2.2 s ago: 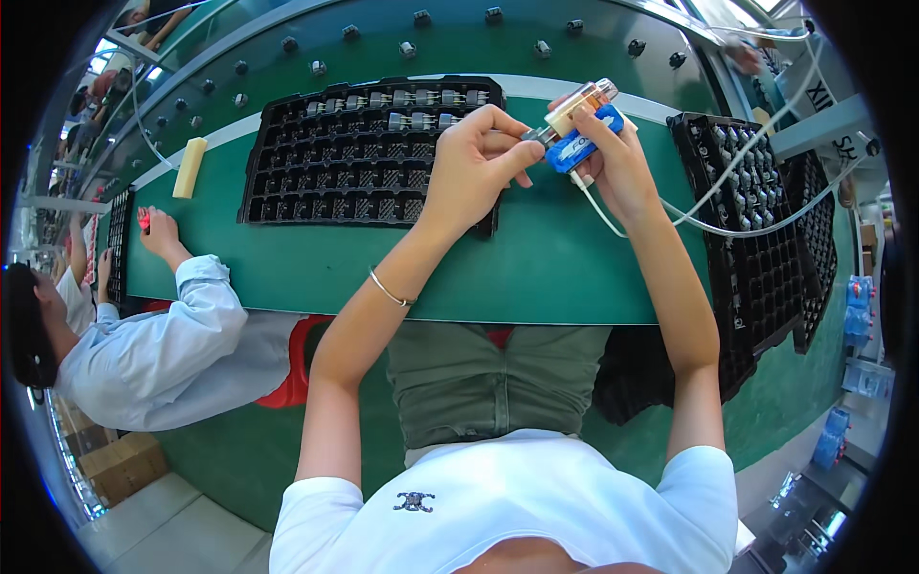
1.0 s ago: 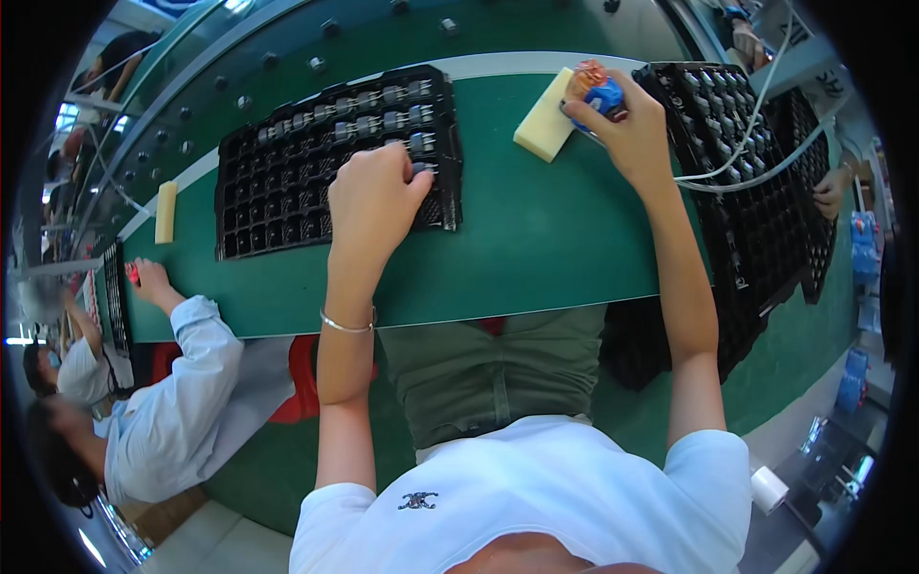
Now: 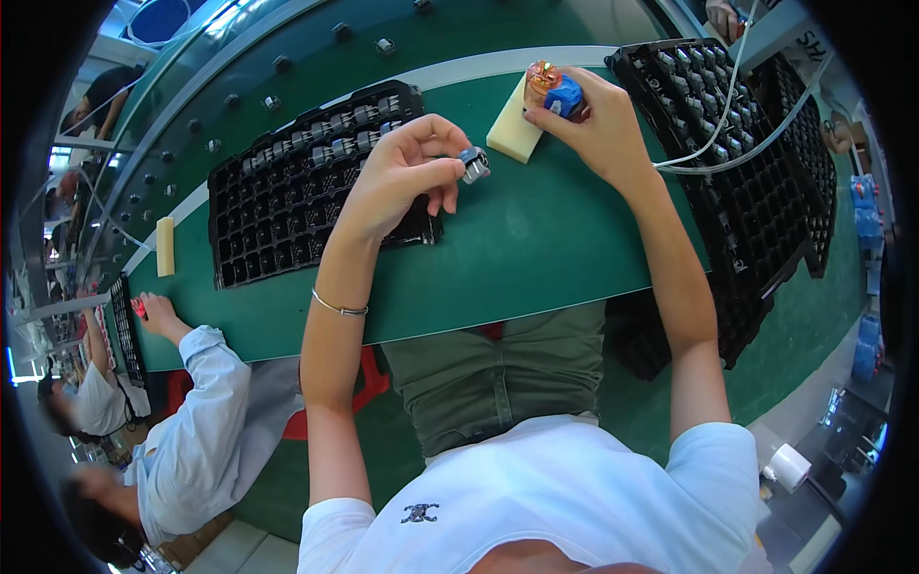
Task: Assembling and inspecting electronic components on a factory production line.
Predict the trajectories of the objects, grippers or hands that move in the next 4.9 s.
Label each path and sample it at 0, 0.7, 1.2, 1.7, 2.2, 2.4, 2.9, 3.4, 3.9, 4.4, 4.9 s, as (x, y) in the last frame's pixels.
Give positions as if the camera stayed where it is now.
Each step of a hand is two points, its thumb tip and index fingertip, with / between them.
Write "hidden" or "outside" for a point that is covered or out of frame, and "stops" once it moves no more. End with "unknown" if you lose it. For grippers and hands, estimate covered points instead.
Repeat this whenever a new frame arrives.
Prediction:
blue wired tester with indicator light: (554, 90) (552, 90) (553, 89) outside (489, 3) (488, 0) (502, 89) (543, 92) (562, 83) (554, 87) (553, 89)
small gray two-pin charger module: (474, 165) (467, 149) (460, 149) (405, 126) (412, 134) (414, 132) (422, 139) (481, 122) hidden hidden hidden
left hand: (463, 165)/(466, 155) (454, 151)/(477, 135) (451, 145)/(476, 131) (422, 117)/(431, 116) (428, 118)/(437, 114) (428, 118)/(436, 113) (459, 136)/(442, 125) (420, 153)/(386, 161) (376, 159)/(356, 166) (455, 151)/(452, 153) (451, 145)/(468, 130)
right hand: (531, 111)/(550, 72) (530, 113)/(550, 76) (529, 112)/(547, 76) (469, 10)/outside (467, 15)/outside (472, 11)/outside (483, 77)/(476, 73) (535, 92)/(520, 79) (541, 105)/(555, 73) (532, 111)/(551, 81) (532, 112)/(549, 81)

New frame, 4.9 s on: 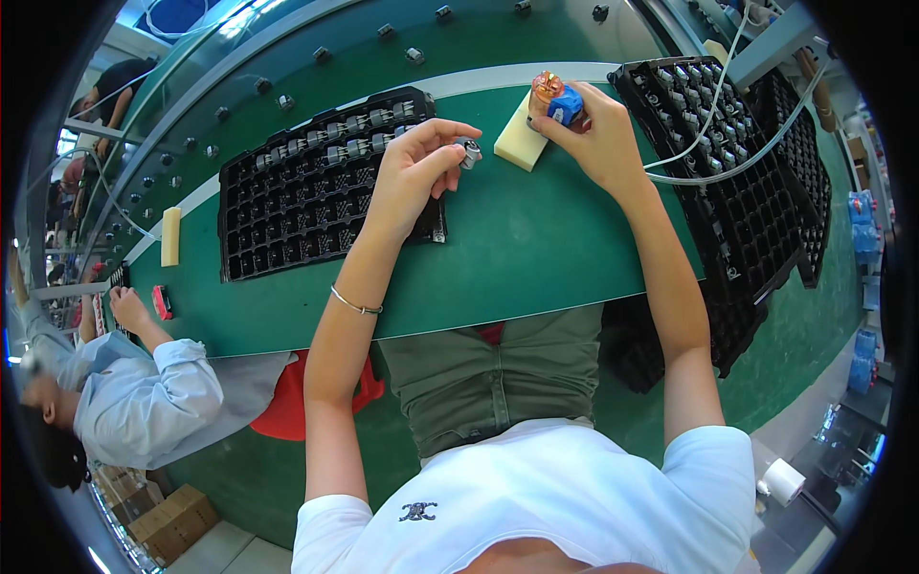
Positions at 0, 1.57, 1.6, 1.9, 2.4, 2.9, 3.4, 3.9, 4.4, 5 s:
blue wired tester with indicator light: (557, 100) (487, 9) (493, 11) (502, 92) (513, 118) (581, 95) (560, 97) stops
small gray two-pin charger module: (468, 152) (447, 124) (450, 121) (456, 121) (482, 136) (553, 119) hidden hidden hidden hidden
small gray two-pin charger module: hidden hidden hidden hidden hidden hidden (353, 124) (443, 142) (437, 142) (427, 138)
left hand: (459, 149)/(475, 136) (441, 130)/(440, 120) (441, 129)/(438, 119) (458, 134)/(442, 125) (482, 158)/(468, 143) (339, 145)/(319, 159) (348, 122)/(347, 128) (434, 137)/(434, 142) (427, 131)/(435, 130) (413, 133)/(438, 123)
right hand: (536, 122)/(553, 94) (469, 21)/(486, 22) (470, 23)/(486, 27) (486, 85)/(476, 81) (508, 107)/(483, 110) (552, 106)/(567, 72) (534, 113)/(552, 81) (537, 116)/(559, 84) stops

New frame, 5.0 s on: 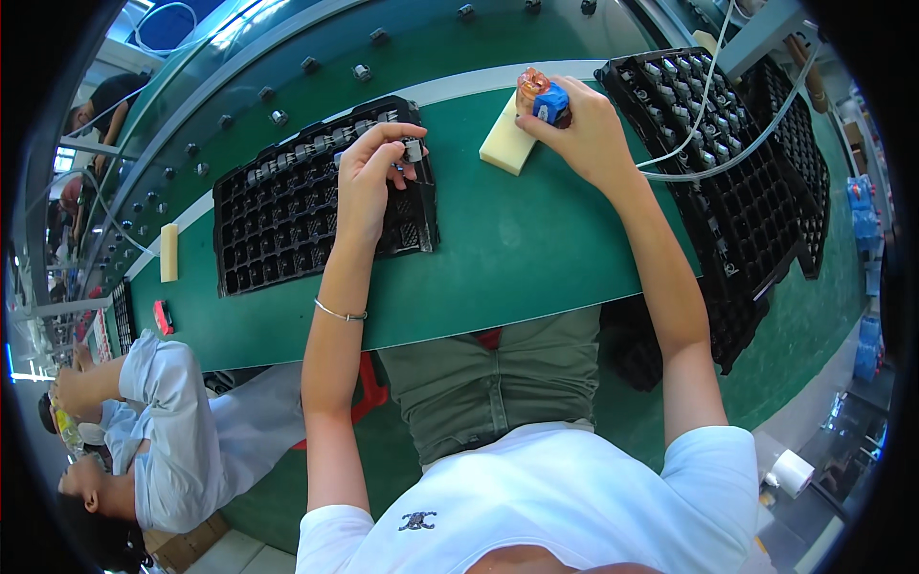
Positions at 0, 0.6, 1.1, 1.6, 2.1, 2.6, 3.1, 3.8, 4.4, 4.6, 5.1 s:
blue wired tester with indicator light: (543, 98) (545, 99) (575, 81) (545, 99) (546, 92) (545, 99) (545, 100) (473, 8) (431, 6) (429, 61) (471, 125)
small gray two-pin charger module: (412, 149) (415, 150) (417, 149) (418, 150) (419, 149) (420, 149) (420, 148) (404, 148) (390, 136) (377, 145) (410, 148)
right hand: (522, 120)/(544, 88) (526, 121)/(542, 90) (564, 96)/(570, 83) (541, 121)/(554, 101) (539, 115)/(561, 104) (541, 121)/(564, 112) (541, 121)/(560, 107) (465, 36)/(484, 31) (430, 39)/(452, 32) (407, 83)/(420, 84) (459, 135)/(464, 138)

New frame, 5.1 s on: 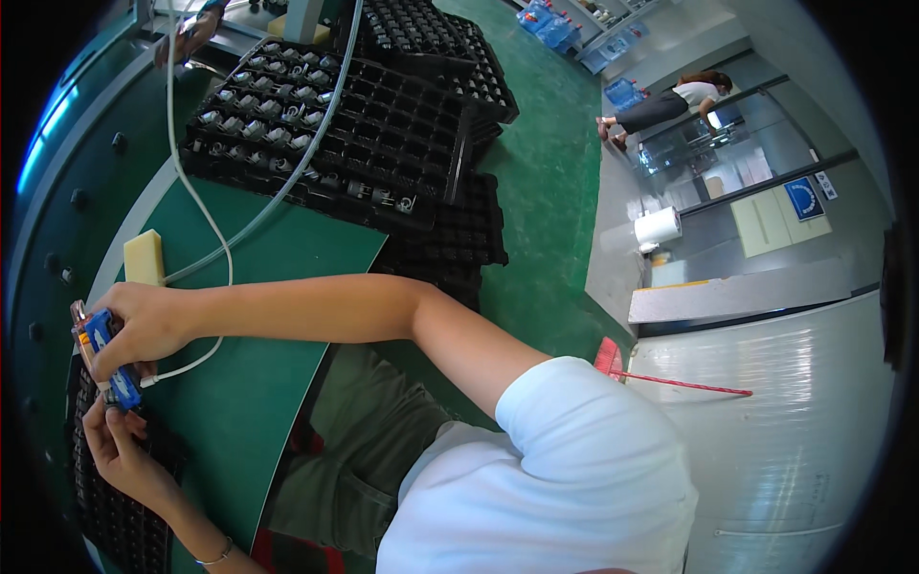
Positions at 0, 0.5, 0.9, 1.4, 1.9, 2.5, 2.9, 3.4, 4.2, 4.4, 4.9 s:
blue wired tester with indicator light: (105, 356) (110, 349) (112, 356) (114, 353) (127, 338) (118, 351) (122, 223) (135, 258) (137, 261) (134, 252) (90, 197)
small gray two-pin charger module: (109, 397) (111, 395) (111, 397) (110, 397) (123, 393) (119, 392) (111, 265) (139, 294) (141, 297) (137, 288) hidden
left hand: (106, 406)/(107, 395) (108, 403)/(110, 396) (108, 403)/(110, 397) (107, 398)/(111, 398) (127, 390)/(123, 390) (127, 398)/(120, 405) (84, 419)/(91, 440) (94, 414)/(101, 445) (90, 433)/(96, 458) (86, 429)/(92, 452) (98, 425)/(98, 441)
right hand: (104, 377)/(113, 368) (105, 370)/(113, 360) (108, 375)/(116, 363) (108, 371)/(116, 362) (113, 342)/(122, 343) (114, 358)/(119, 361) (118, 249)/(118, 222) (144, 288)/(134, 241) (146, 290)/(136, 244) (143, 282)/(134, 236) (86, 216)/(81, 189)

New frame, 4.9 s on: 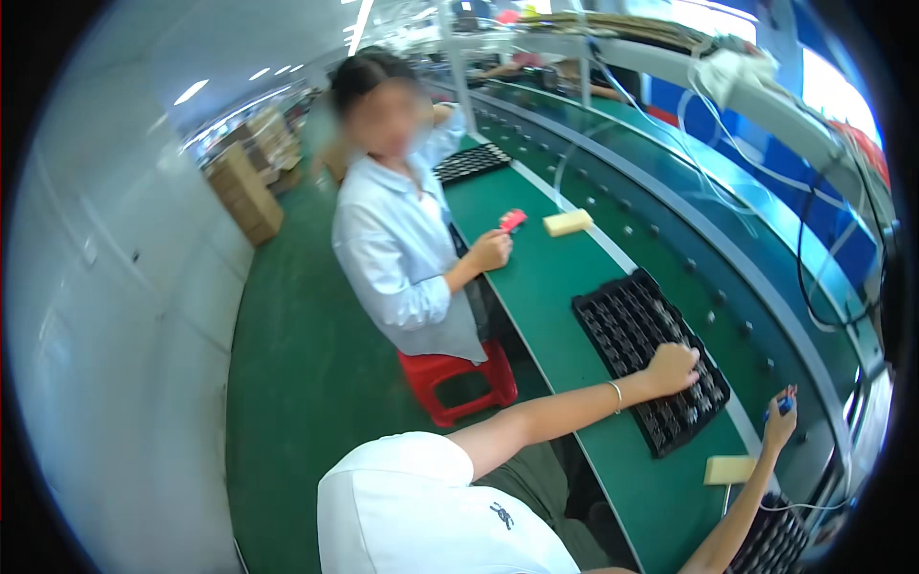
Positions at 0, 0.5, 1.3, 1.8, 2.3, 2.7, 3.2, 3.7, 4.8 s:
blue wired tester with indicator light: (784, 403) (786, 379) (756, 446) (753, 449) (748, 448) (747, 449) (746, 447) (746, 441) (730, 436)
small gray two-pin charger module: hidden hidden (729, 414) (743, 444) (732, 445) (733, 444) (734, 441) (731, 435) (722, 428)
left hand: (694, 376)/(686, 367) (701, 373)/(693, 364) (734, 404)/(734, 404) (745, 443)/(738, 432) (740, 447)/(727, 450) (738, 451)/(726, 447) (738, 447)/(730, 440) (737, 442)/(728, 432) (723, 433)/(719, 426)
right hand: (777, 401)/(790, 393) (777, 382)/(792, 372) (763, 437)/(757, 426) (761, 442)/(755, 432) (752, 441)/(748, 436) (754, 442)/(748, 437) (756, 439)/(750, 434) (748, 440)/(747, 432) (742, 435)/(733, 427)

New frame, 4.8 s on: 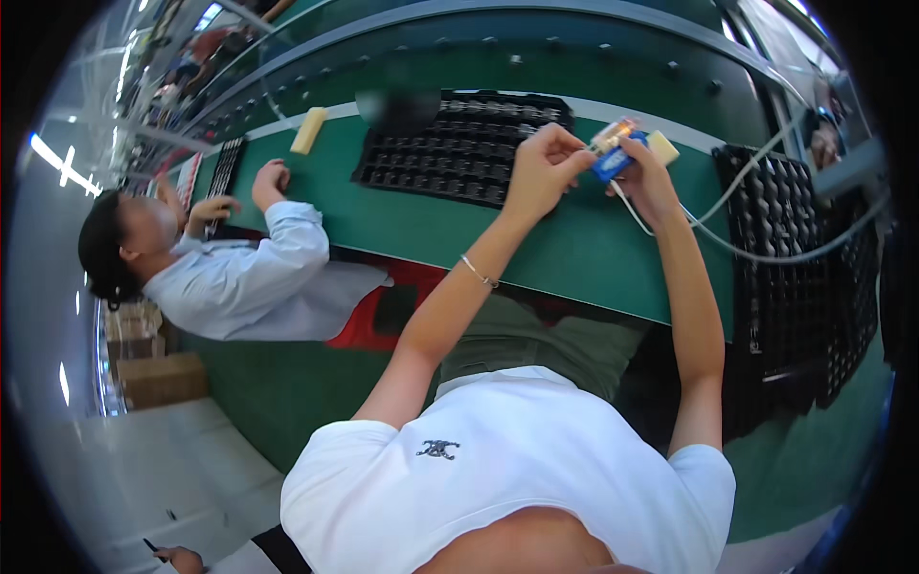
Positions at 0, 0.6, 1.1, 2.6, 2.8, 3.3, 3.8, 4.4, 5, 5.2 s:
blue wired tester with indicator light: (613, 151) (625, 153) (669, 162) (662, 161) (667, 158) (673, 119) (644, 67) (676, 136) stops
left hand: (593, 156)/(583, 153) (591, 164)/(578, 149) (520, 171)/(514, 172) (519, 176)/(512, 178) (523, 173)/(515, 175) (533, 179)/(523, 180) (547, 170)/(531, 159) (564, 155)/(546, 144) (566, 128)/(557, 120) (557, 123)/(544, 111)
right hand: (624, 140)/(609, 139) (629, 147)/(618, 139) (657, 167)/(676, 145) (649, 170)/(668, 149) (651, 167)/(669, 144) (660, 119)/(666, 95) (633, 76)/(647, 57) (659, 132)/(660, 108) (664, 138)/(667, 115) (664, 139)/(668, 115)

